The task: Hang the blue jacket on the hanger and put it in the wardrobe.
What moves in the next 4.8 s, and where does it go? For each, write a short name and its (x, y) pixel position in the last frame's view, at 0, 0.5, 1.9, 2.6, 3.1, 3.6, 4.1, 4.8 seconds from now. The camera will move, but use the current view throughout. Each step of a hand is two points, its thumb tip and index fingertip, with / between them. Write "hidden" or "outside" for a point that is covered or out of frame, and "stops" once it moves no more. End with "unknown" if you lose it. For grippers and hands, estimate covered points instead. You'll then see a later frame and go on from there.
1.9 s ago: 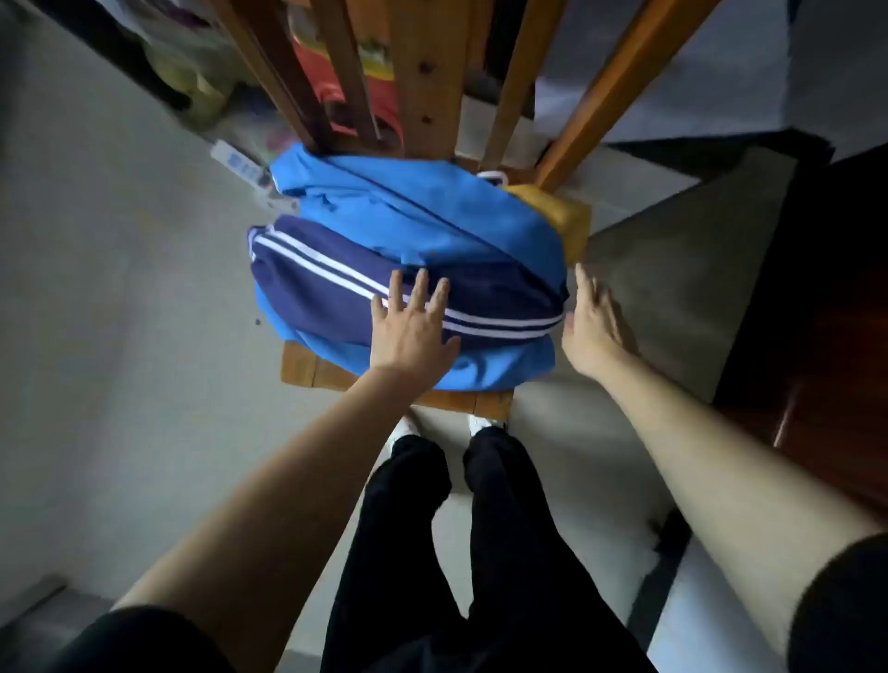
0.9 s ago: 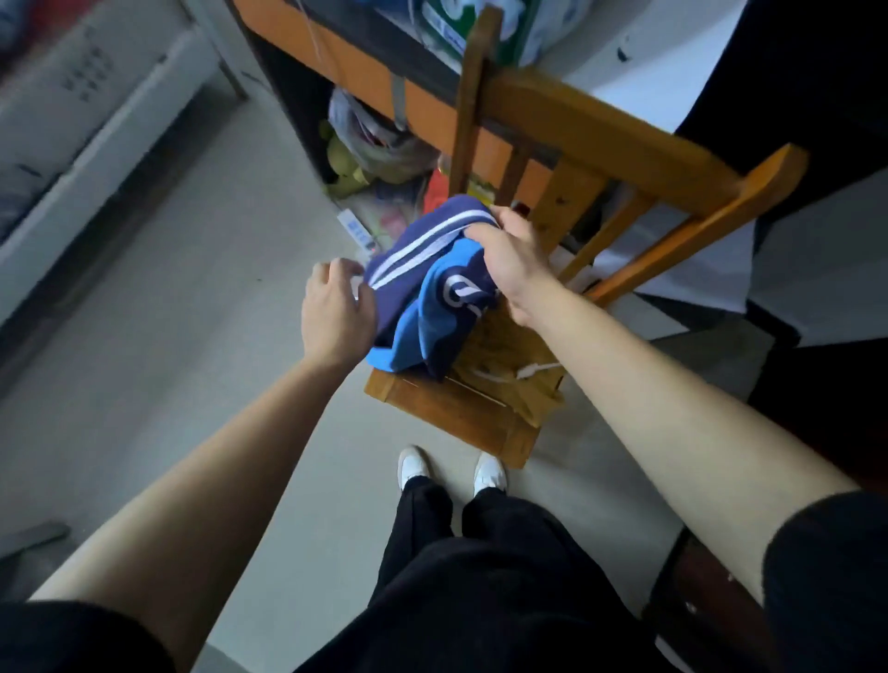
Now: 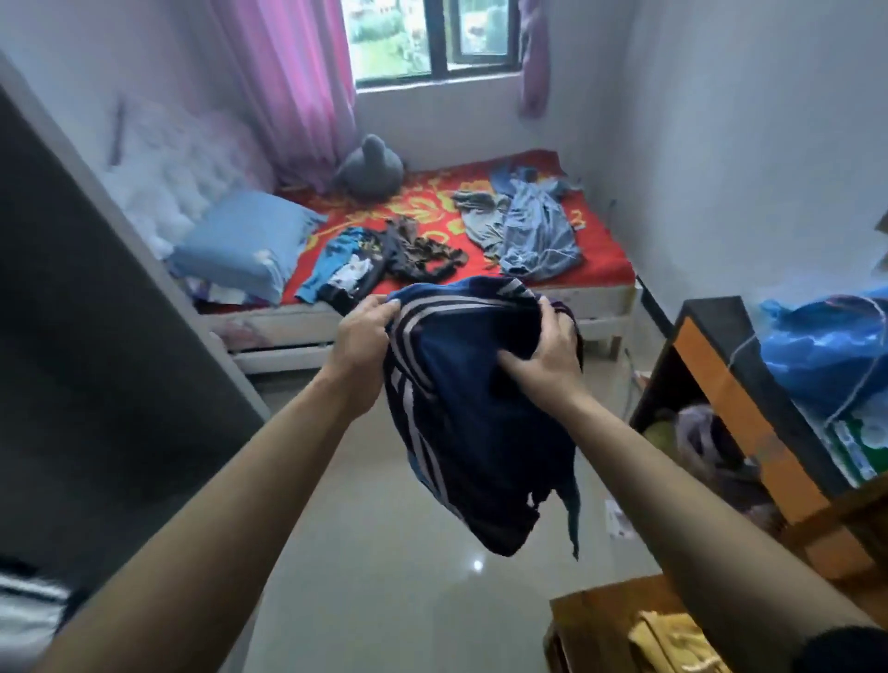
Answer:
blue jacket with striped navy sleeves: (472, 402) (241, 399) outside outside outside outside (59, 441) (137, 368)
pink wire hanger: hidden outside outside outside outside outside (149, 336) (172, 346)
left hand: (410, 301)/(420, 304) (106, 297)/(91, 263) outside outside outside outside outside (70, 289)/(59, 274)
right hand: (495, 358)/(536, 309) (267, 218)/(299, 260) outside outside outside outside (113, 316)/(112, 325) (129, 323)/(137, 338)

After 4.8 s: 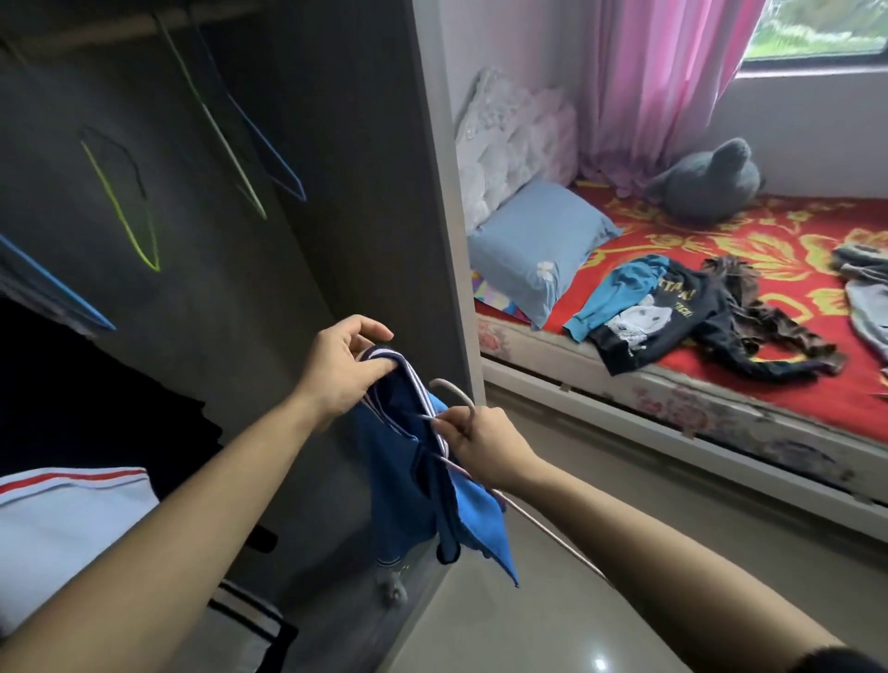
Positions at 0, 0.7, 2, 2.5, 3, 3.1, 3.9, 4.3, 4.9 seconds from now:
blue jacket with striped navy sleeves: (423, 479) (459, 456) (408, 446) (392, 423) (405, 419) (417, 419) (432, 435) (418, 429) (392, 412)
pink wire hanger: (465, 451) (488, 400) (471, 321) (476, 260) (360, 286) (360, 289) (397, 292) (390, 275) (331, 233)
left hand: (395, 362)/(392, 341) (343, 273)/(364, 255) (409, 328)/(417, 309) (361, 270)/(391, 232) (306, 296)/(298, 286) (318, 294)/(300, 298) (363, 309)/(351, 337) (333, 281)/(330, 324) (261, 221)/(265, 271)
right hand: (436, 418)/(435, 433) (452, 344)/(446, 355) (465, 263)/(477, 296) (450, 449)/(480, 411) (533, 329)/(535, 348) (533, 291)/(546, 320) (447, 304)/(456, 270) (441, 297)/(431, 280) (395, 229)/(429, 251)

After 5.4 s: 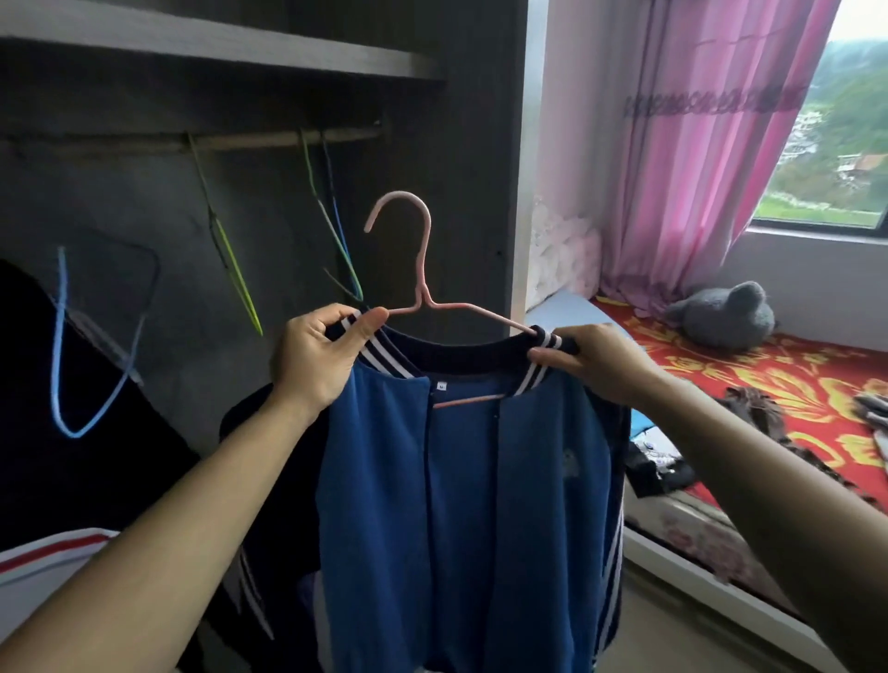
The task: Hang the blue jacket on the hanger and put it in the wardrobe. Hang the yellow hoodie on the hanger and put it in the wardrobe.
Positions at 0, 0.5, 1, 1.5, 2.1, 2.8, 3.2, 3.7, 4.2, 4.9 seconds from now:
blue jacket with striped navy sleeves: (451, 513) (499, 471) (544, 404) (456, 333) (405, 311) (400, 319) (406, 336) (406, 336) (406, 336) hidden
pink wire hanger: (425, 312) (497, 288) (513, 217) (431, 174) (369, 165) (365, 179) (368, 187) (368, 187) hidden hidden
left hand: (380, 306)/(365, 334) (429, 300)/(431, 320) (498, 203)/(499, 224) (386, 168)/(388, 167) (303, 165)/(302, 116) (303, 162)/(300, 119) (316, 196)/(300, 166) (384, 415)/(364, 373) (643, 418)/(625, 364) outside
right hand: (530, 352)/(575, 365) (529, 292)/(555, 310) (534, 218)/(552, 229) (457, 185)/(462, 188) (390, 174)/(391, 179) (379, 184)/(395, 185) (399, 215)/(418, 189) (459, 427)/(483, 384) (725, 466)/(780, 422) unknown

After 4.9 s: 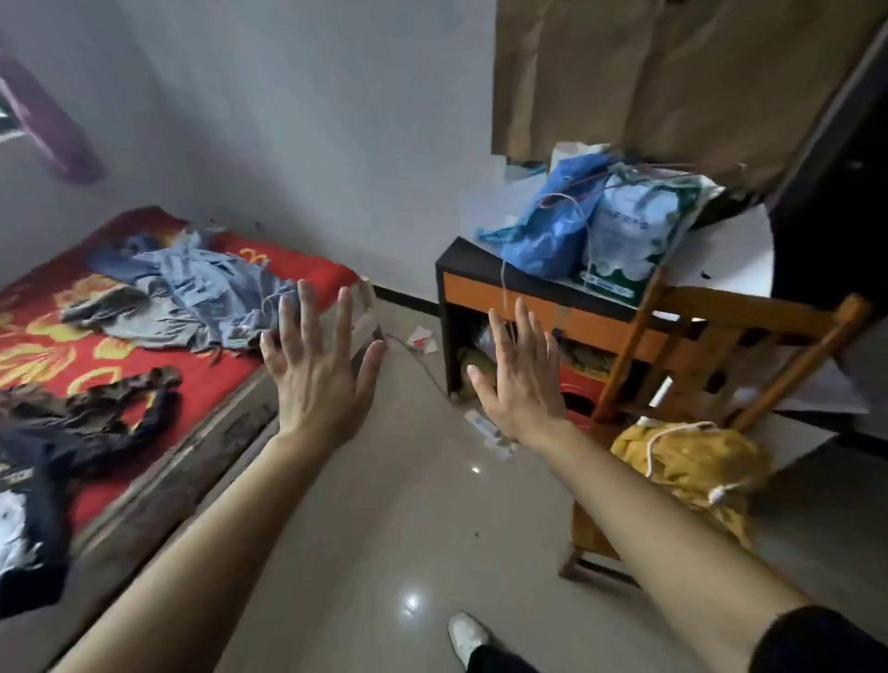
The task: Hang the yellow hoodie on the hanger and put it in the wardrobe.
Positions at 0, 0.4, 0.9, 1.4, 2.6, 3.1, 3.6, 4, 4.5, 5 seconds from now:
yellow hoodie: (694, 469) (694, 469) (694, 469) (694, 469) (638, 438) (559, 368) (489, 413) (410, 584) outside hidden
left hand: (376, 346)/(342, 293) (655, 397)/(633, 343) (713, 435)/(700, 395) (633, 498)/(620, 464) (587, 458)/(561, 441) (535, 333)/(533, 318) (444, 324)/(418, 246) (188, 630)/(122, 596) unknown
right hand: (473, 369)/(496, 313) (755, 448)/(804, 406) (794, 463)/(815, 440) (703, 533)/(724, 508) (638, 399)/(633, 395) (617, 288)/(610, 275) (515, 399)/(512, 388) (349, 461)/(362, 493) outside unknown

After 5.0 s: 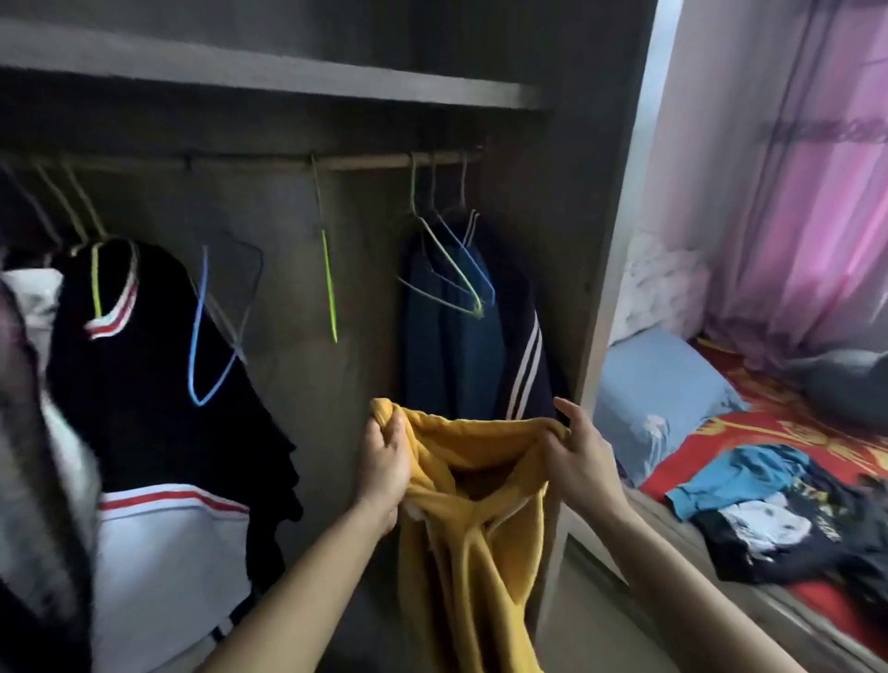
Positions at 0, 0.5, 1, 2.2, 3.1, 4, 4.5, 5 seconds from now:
yellow hoodie: (472, 527) (409, 439) (437, 429) (472, 545) (502, 552) (461, 555) (489, 567) (529, 489)
green wire hanger: (441, 266) (441, 266) (442, 239) (502, 367) (644, 521) (541, 529) (532, 544) (564, 513)
left hand: (392, 408)/(388, 411) (361, 330)/(359, 334) (352, 344)/(359, 348) (466, 366)/(443, 377) (468, 401)/(475, 400) (430, 420)/(434, 412) (465, 415)/(470, 426) (518, 415)/(525, 415)
right hand: (541, 421)/(553, 394) (469, 285)/(493, 255) (471, 270)/(463, 265) (584, 475)/(592, 514) (643, 478)/(624, 497) (522, 483)/(510, 511) (522, 504)/(512, 532) (569, 436)/(543, 446)

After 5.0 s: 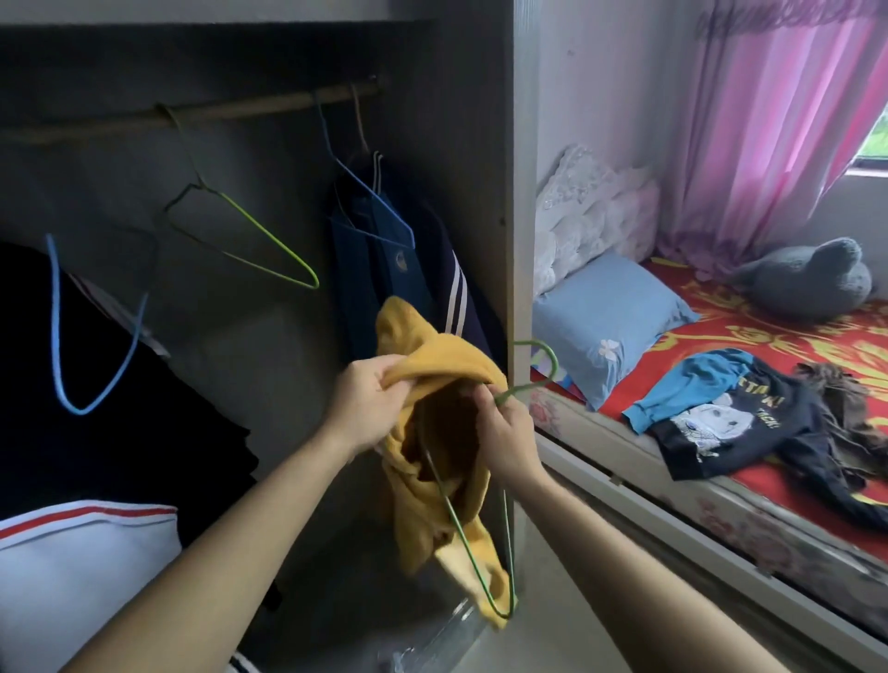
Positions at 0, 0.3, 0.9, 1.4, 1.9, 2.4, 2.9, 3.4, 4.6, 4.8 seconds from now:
yellow hoodie: (437, 444) (444, 401) (432, 457) (421, 465) (426, 437) (436, 465) (471, 447) (468, 430) (449, 425) (419, 394)
green wire hanger: (486, 458) (522, 407) (550, 370) (485, 322) (443, 307) (431, 355) (439, 315) (513, 308) (403, 283) (363, 234)
left hand: (419, 371)/(429, 369) (406, 323)/(383, 274) (428, 314)/(425, 317) (481, 314)/(442, 320) (419, 300)/(399, 309) (417, 368)/(389, 360) (426, 321)/(420, 319) (393, 278)/(394, 282) (298, 274)/(310, 251) (264, 223)/(258, 180)
right hand: (479, 382)/(456, 396) (497, 336)/(486, 370) (561, 333)/(548, 361) (511, 364)/(524, 340) (543, 417)/(540, 415) (584, 342)/(575, 345) (528, 322)/(576, 285) (526, 315)/(528, 323) (413, 287)/(422, 310) (377, 249)/(375, 263)

